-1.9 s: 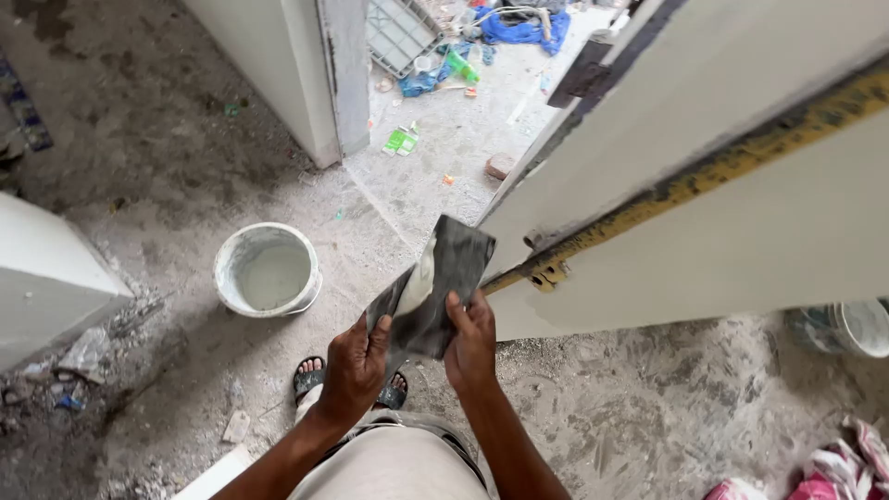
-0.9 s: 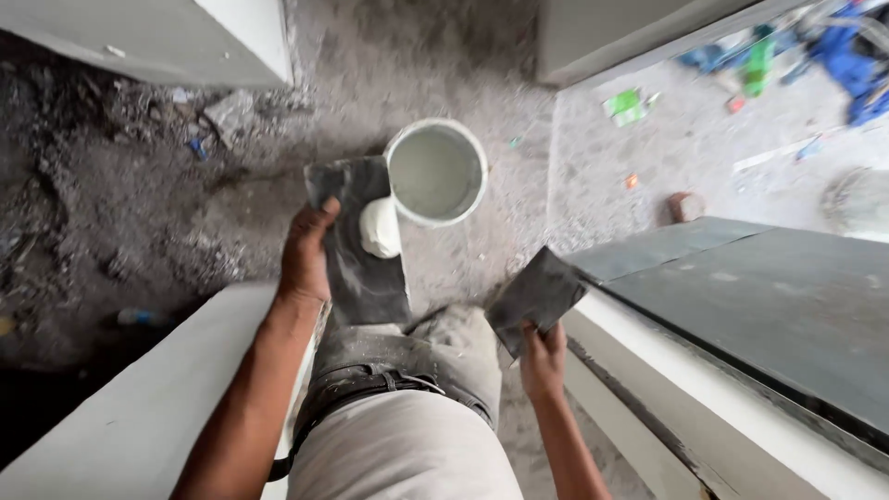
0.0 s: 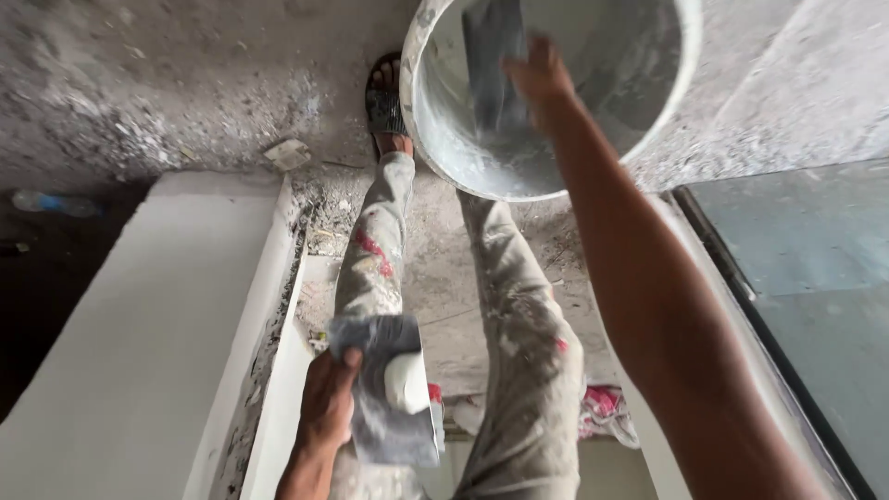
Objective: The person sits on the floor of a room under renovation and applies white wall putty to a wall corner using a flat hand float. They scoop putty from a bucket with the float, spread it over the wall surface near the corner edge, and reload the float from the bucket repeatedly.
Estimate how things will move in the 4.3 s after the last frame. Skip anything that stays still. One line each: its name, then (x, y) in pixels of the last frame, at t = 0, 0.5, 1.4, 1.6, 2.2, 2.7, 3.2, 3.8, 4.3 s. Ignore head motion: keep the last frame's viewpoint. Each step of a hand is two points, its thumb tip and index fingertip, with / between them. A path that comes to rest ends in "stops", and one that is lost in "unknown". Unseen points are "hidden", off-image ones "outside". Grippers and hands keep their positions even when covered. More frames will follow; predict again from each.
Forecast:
large flat steel putty float: (385, 389) (395, 413) (380, 341) (367, 313) hidden hidden hidden hidden hidden
small flat steel putty float: (496, 67) (464, 79) (523, 111) (584, 167) hidden hidden hidden hidden outside
left hand: (350, 354)/(365, 356) (363, 397)/(364, 383) (359, 293)/(370, 284) (338, 248)/(358, 242) unknown
right hand: (501, 58)/(528, 32) (472, 55)/(493, 23) (528, 117)/(538, 102) (592, 177)/(586, 169) unknown

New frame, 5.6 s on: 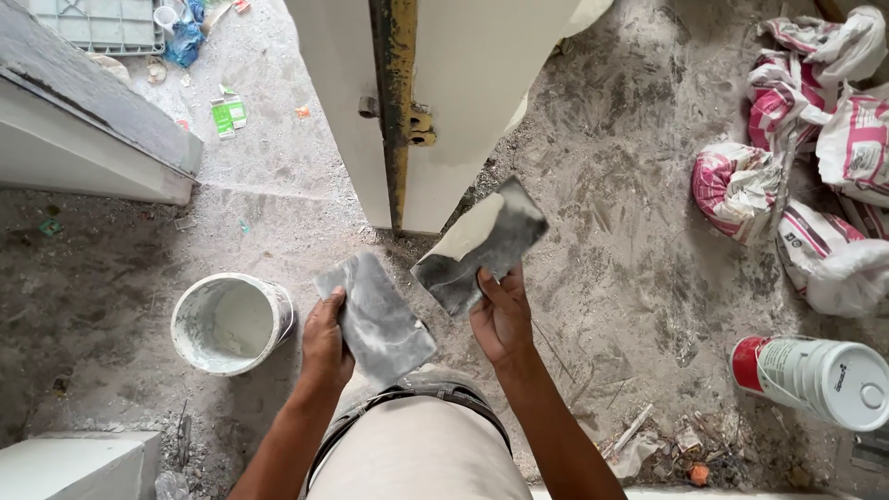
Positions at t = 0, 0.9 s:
large flat steel putty float: (376, 318) (317, 256)
small flat steel putty float: (479, 246) (437, 311)
left hand: (336, 286)/(353, 292) (286, 263)/(299, 247)
right hand: (486, 273)/(502, 240) (446, 325)/(450, 302)

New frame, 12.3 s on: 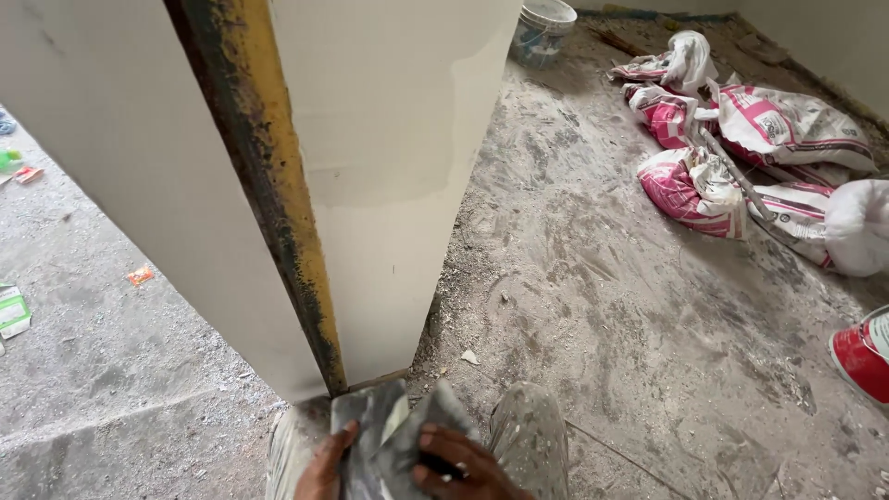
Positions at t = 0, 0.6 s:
right hand: (453, 464)/(442, 436) (431, 451)/(431, 420)

